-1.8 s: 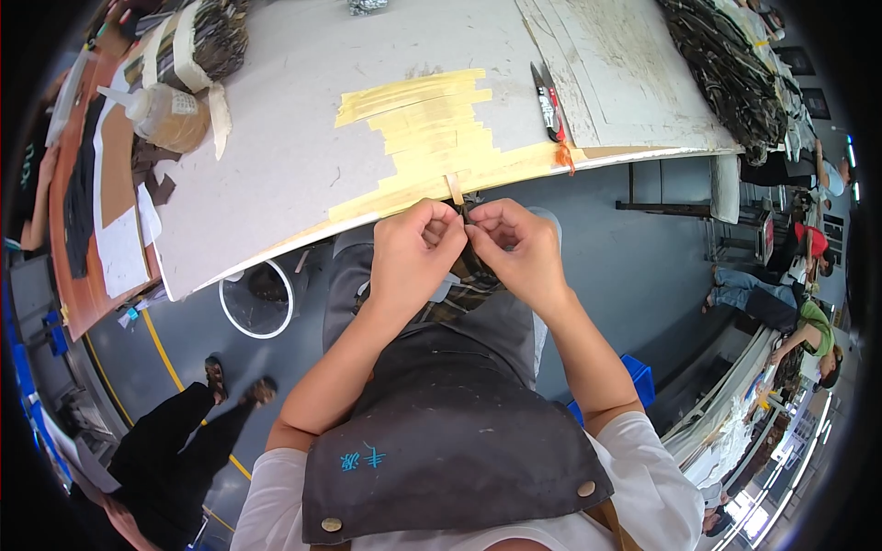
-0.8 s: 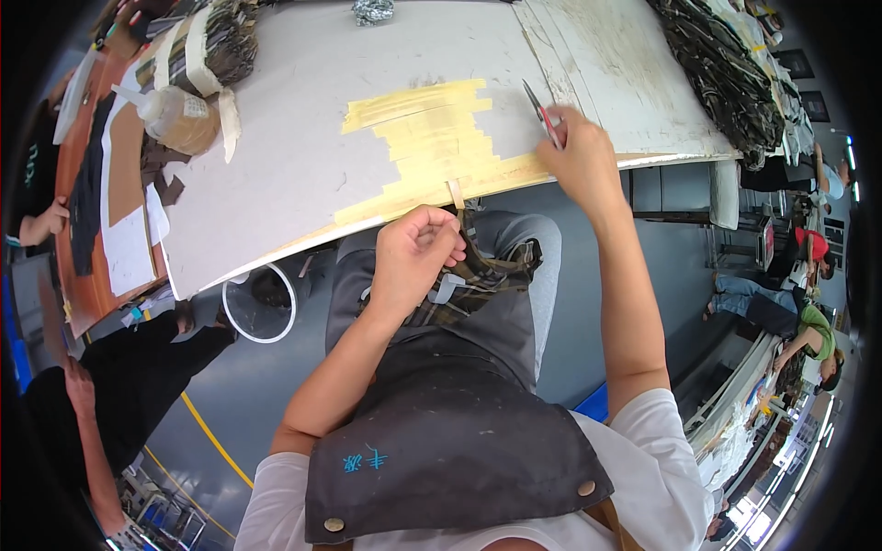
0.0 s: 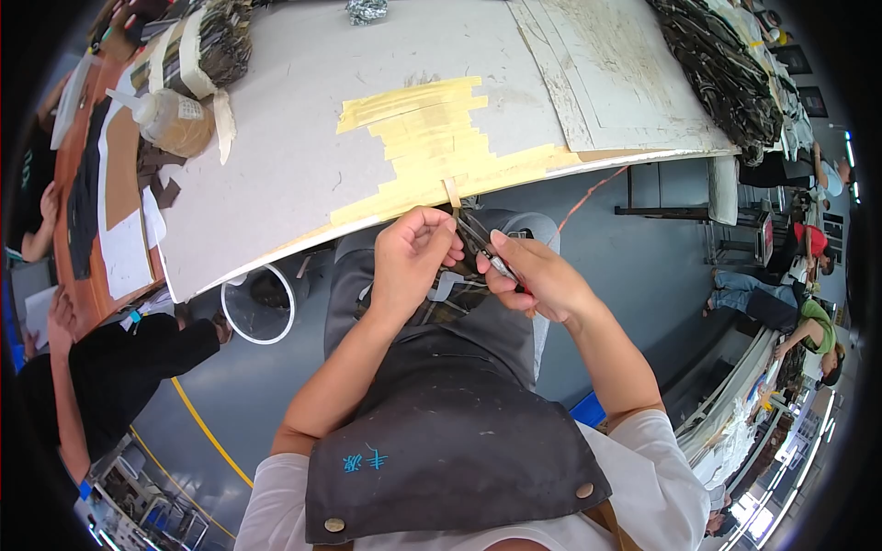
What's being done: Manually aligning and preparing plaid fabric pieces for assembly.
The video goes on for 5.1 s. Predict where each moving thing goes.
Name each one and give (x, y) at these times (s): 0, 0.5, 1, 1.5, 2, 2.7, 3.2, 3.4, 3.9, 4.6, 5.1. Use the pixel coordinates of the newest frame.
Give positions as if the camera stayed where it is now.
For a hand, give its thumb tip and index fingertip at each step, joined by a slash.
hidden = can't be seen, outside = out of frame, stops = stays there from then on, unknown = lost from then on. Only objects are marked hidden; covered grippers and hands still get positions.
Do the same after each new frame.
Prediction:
dark plaid fabric piece: (466, 293) (471, 284) (464, 287) (462, 286) (460, 284) (455, 286) (478, 349) (465, 365) (452, 387) (454, 360) (457, 361)
red and black thread snips: (488, 251) (563, 102) stops
left hand: (451, 223)/(455, 225) (451, 223)/(455, 227) (450, 229)/(446, 225) (454, 223)/(457, 206) (451, 218)/(455, 206) (443, 250)/(439, 237) (424, 409)/(461, 357) (420, 419)/(474, 360) (419, 396)/(468, 351) (410, 364)/(454, 325) (404, 366)/(451, 315)
right hand: (495, 230)/(486, 270) (498, 187)/(510, 176) (466, 221)/(473, 222) (467, 220)/(475, 220) (463, 214)/(471, 211) (481, 293)/(487, 261) (517, 368)/(511, 354) (514, 376)/(503, 371) (486, 408)/(480, 393) (447, 391)/(437, 346) (438, 401)/(441, 352)

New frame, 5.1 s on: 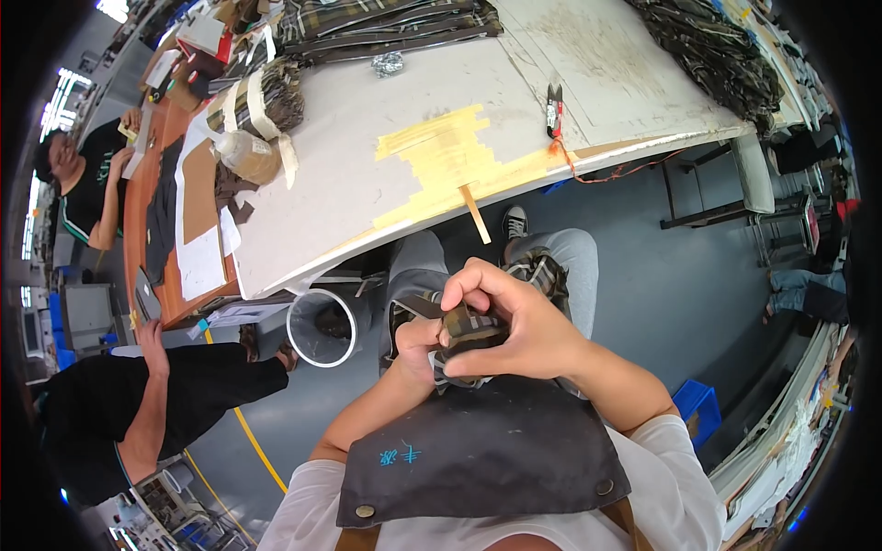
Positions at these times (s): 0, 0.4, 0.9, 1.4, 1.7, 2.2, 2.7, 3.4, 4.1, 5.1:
dark plaid fabric piece: (471, 328) (469, 346) (471, 353) (548, 346) (581, 308) (562, 345) (514, 323) (502, 314) (501, 308) (507, 295)
left hand: (427, 334)/(470, 294) (429, 330)/(470, 309) (469, 304)/(487, 317) (506, 396)/(520, 367) (528, 377)/(517, 366) (541, 346)/(566, 320) (496, 314)/(511, 309) (493, 321)/(515, 307) (489, 294)/(505, 281) (488, 259)/(506, 259)
right hand: (452, 360)/(452, 313) (463, 327)/(458, 302) (480, 343)/(481, 292) (606, 365)/(606, 325) (664, 251)/(670, 221) (608, 362)/(604, 314) (558, 313)/(542, 300) (536, 303)/(522, 288) (516, 284)/(506, 272) (516, 258)/(516, 257)

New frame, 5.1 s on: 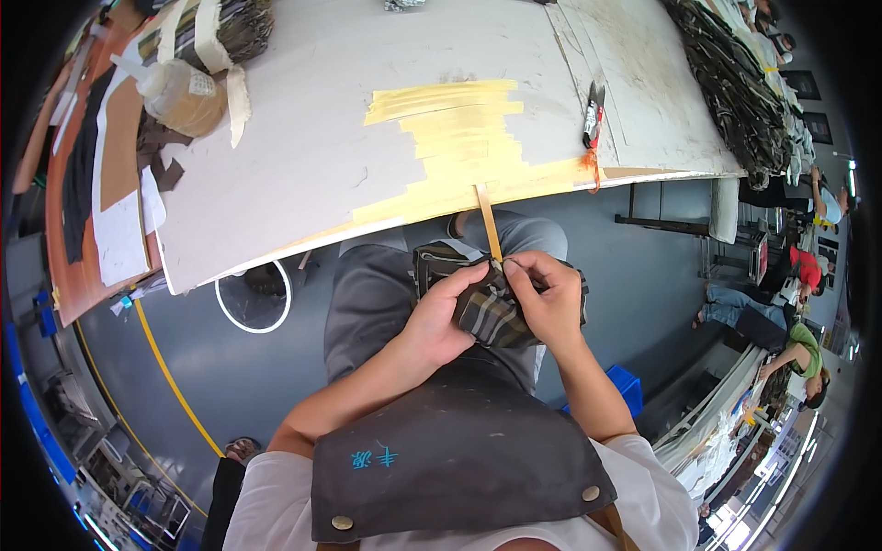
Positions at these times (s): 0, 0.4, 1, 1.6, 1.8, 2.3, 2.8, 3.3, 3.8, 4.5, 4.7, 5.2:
dark plaid fabric piece: (493, 306) (489, 303) (493, 297) (496, 300) (484, 312) (501, 310) (511, 315) stops
left hand: (477, 262)/(496, 264) (473, 259)/(492, 261) (469, 248)/(492, 250) (480, 239)/(489, 240) (468, 207)/(475, 211) (456, 249)/(455, 233) (485, 246)/(477, 238) stops
right hand: (509, 266)/(507, 263) (512, 261)/(508, 262) (512, 247)/(508, 249) (519, 279)/(528, 273) (493, 279)/(499, 275) (506, 242)/(503, 240) (502, 242)/(497, 245) (500, 245)/(498, 247) (501, 242)/(501, 236) stops

